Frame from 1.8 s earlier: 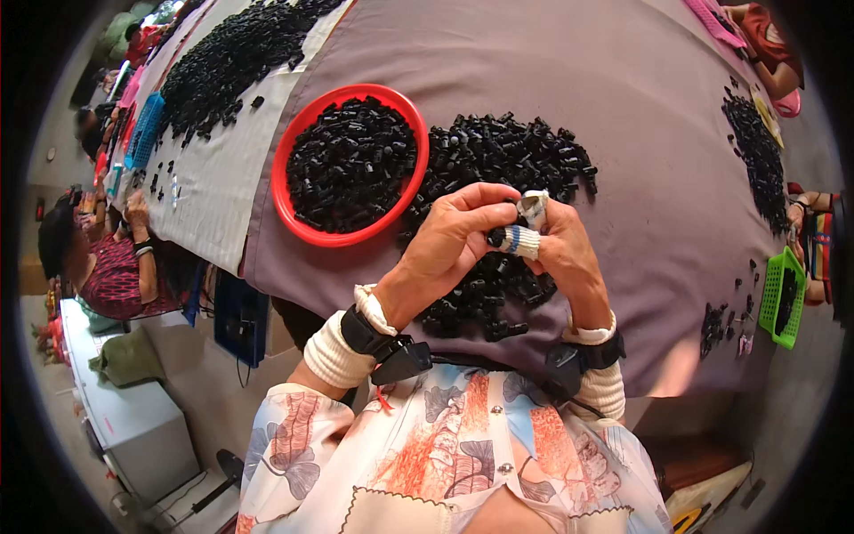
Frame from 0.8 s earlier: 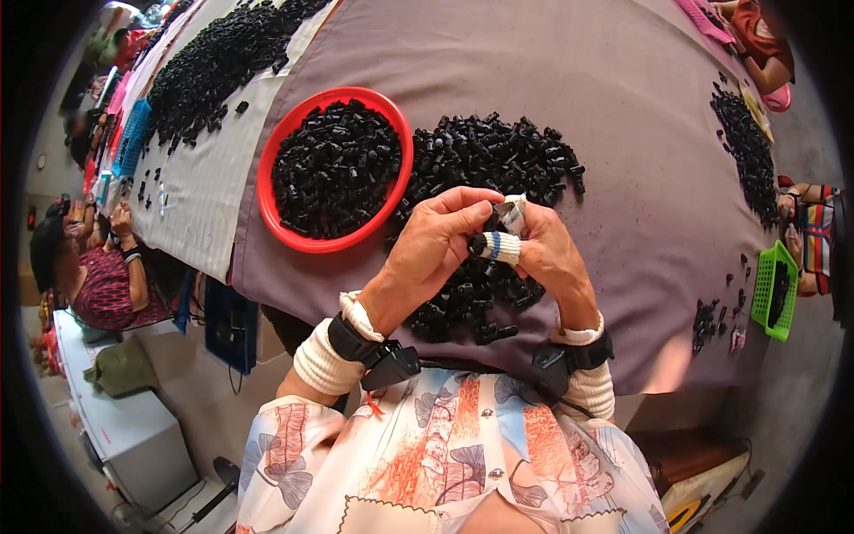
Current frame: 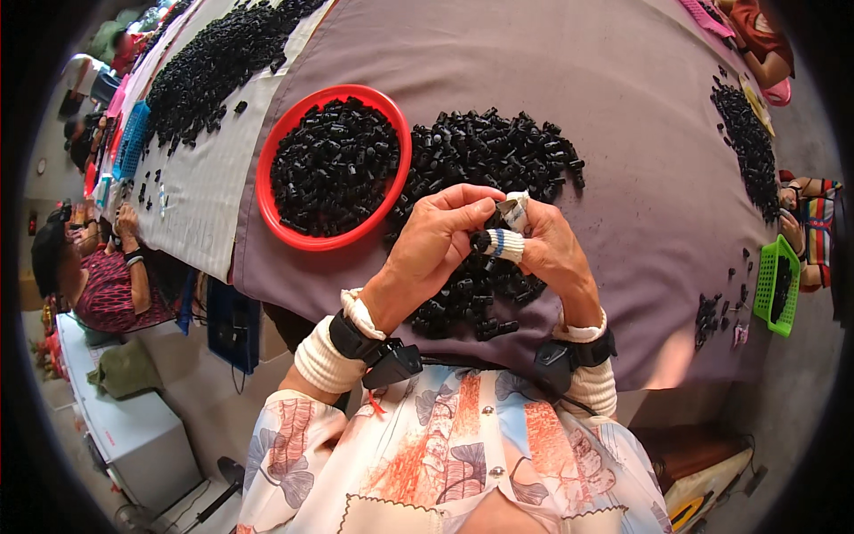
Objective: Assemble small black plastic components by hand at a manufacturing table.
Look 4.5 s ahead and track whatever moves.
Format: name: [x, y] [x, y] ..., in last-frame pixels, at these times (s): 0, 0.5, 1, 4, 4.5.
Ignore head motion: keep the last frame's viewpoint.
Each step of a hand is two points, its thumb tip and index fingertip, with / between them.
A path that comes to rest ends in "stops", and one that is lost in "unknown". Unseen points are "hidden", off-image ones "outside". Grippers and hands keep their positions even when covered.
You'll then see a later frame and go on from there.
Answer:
small knife with blue-and-white wrapped handle: [510, 211] [507, 216] [581, 214] [634, 214] [634, 214]
small black plastic part: [495, 218] [494, 221] [413, 176] hidden hidden
left hand: [485, 199]/[498, 198] [488, 200]/[501, 199] [406, 163]/[412, 153] unknown
right hand: [483, 241]/[504, 232] [484, 246]/[501, 240] [570, 219]/[566, 211] unknown

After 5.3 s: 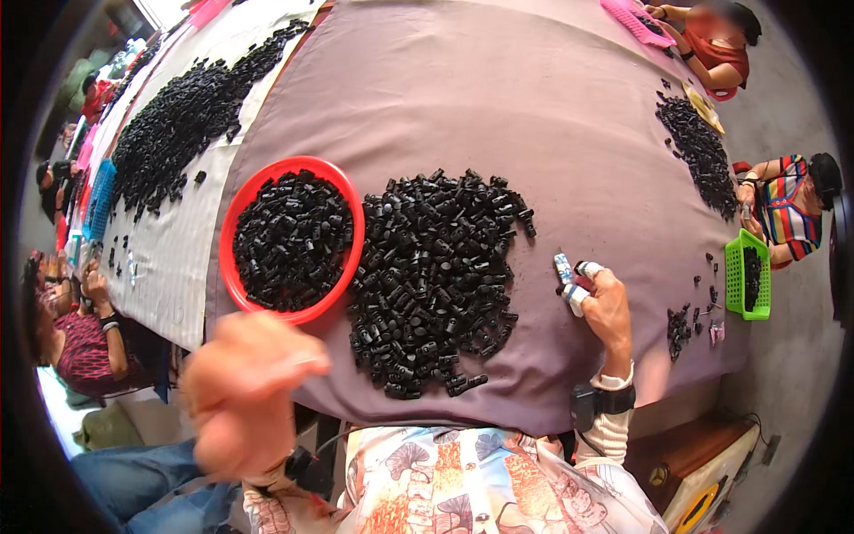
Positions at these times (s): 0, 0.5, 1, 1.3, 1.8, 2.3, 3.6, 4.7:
small knife with blue-and-white wrapped handle: [566, 275] [559, 273] [544, 311] [508, 377] [492, 401] [528, 382] [509, 356] [477, 258]
small black plastic part: hidden hidden hidden hidden hidden hidden [382, 314] [439, 259]
left hand: [247, 441]/[276, 389] [461, 398]/[457, 388] [449, 363]/[453, 345] [380, 402]/[374, 381] [366, 403]/[361, 390] [350, 384]/[338, 378] [387, 325]/[381, 308] [419, 256]/[445, 246]
right hand: [568, 287]/[576, 275] [562, 293]/[573, 281] [540, 320]/[547, 308] [501, 390]/[503, 371] [492, 409]/[484, 394] [519, 398]/[522, 384] [501, 369]/[499, 355] [480, 268]/[473, 261]

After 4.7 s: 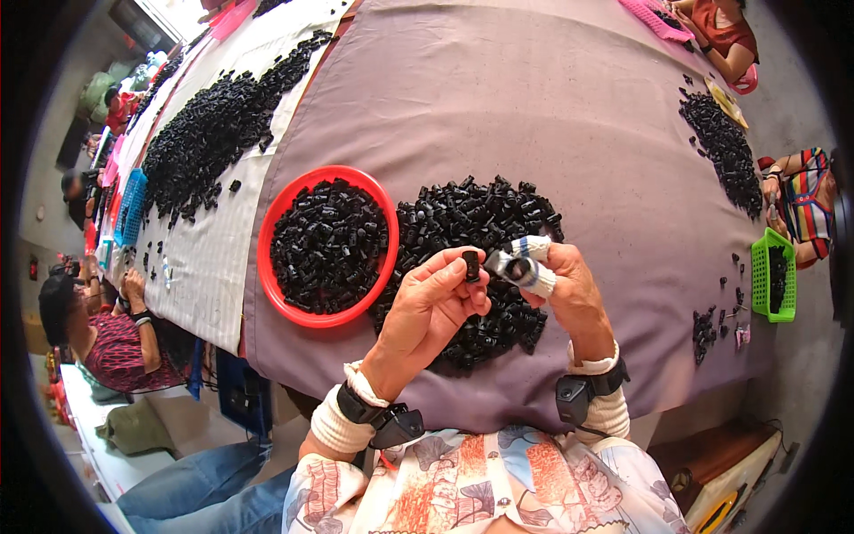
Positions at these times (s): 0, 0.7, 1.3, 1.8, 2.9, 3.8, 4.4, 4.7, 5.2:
small knife with blue-and-white wrapped handle: [507, 266] [517, 260] [514, 264] [496, 273] [494, 285] [496, 279] [488, 288] [497, 275] [495, 280]
small black plastic part: [471, 266] [470, 281] [473, 277] [462, 279] [475, 294] [474, 290] [473, 295] [468, 283] [473, 283]
left hand: [452, 264]/[476, 254] [454, 282]/[464, 270] [459, 274]/[467, 261] [446, 269]/[467, 255] [465, 277]/[484, 269] [462, 274]/[481, 268] [464, 275]/[481, 269] [455, 273]/[471, 264] [454, 271]/[468, 261]
right hand: [510, 274]/[503, 267] [491, 284]/[488, 259] [487, 288]/[483, 260] [491, 290]/[489, 276] [472, 317]/[485, 294] [473, 310]/[488, 300] [468, 315]/[485, 301] [476, 303]/[484, 289] [475, 302]/[483, 285]

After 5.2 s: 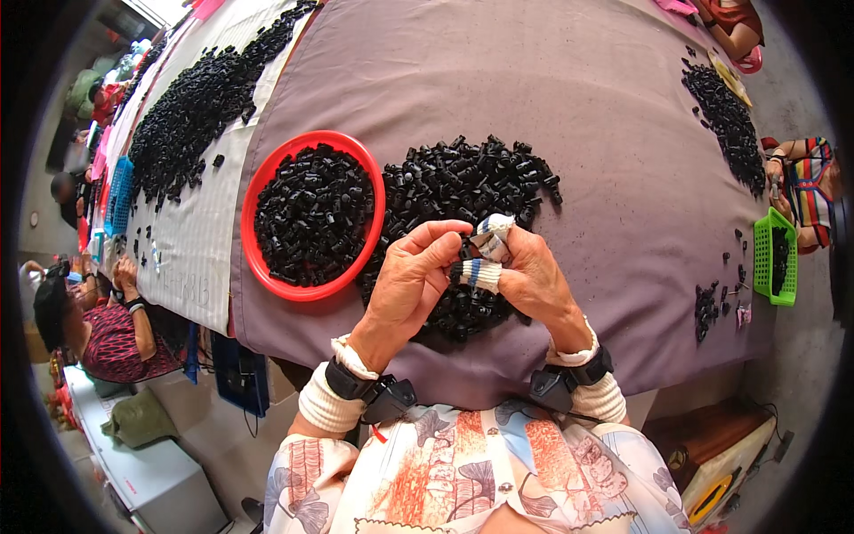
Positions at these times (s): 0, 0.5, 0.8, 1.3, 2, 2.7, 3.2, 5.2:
small knife with blue-and-white wrapped handle: [490, 244] [487, 242] [488, 245] [494, 241] [506, 240] [483, 244] [478, 249] [479, 258]
small black plastic part: [466, 248] [467, 246] [466, 248] [361, 227] hidden hidden hidden hidden
small black plastic part: hidden hidden hidden hidden [432, 253] [462, 252] [460, 256] [465, 264]
left hand: [445, 235]/[460, 224] [448, 239]/[462, 225] [454, 249]/[463, 229] [348, 224]/[357, 207] [426, 257]/[423, 242] [446, 236]/[461, 222] [449, 235]/[466, 229] [457, 245]/[467, 240]
right hand: [468, 269]/[477, 250] [465, 269]/[469, 255] [464, 271]/[467, 261] [473, 259]/[473, 245] [486, 261]/[483, 243] [462, 277]/[473, 261] [467, 278]/[475, 265] [466, 283]/[476, 281]

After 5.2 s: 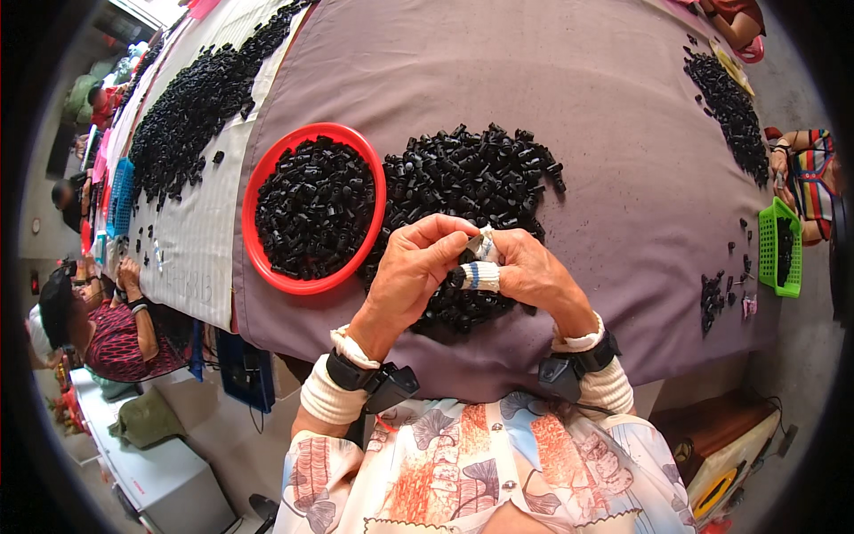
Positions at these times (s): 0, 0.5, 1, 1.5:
small knife with blue-and-white wrapped handle: [482, 247] [479, 242] [491, 238] [498, 230]
right hand: [469, 273]/[479, 271] [471, 271]/[482, 263] [469, 267]/[481, 255] [474, 255]/[478, 248]

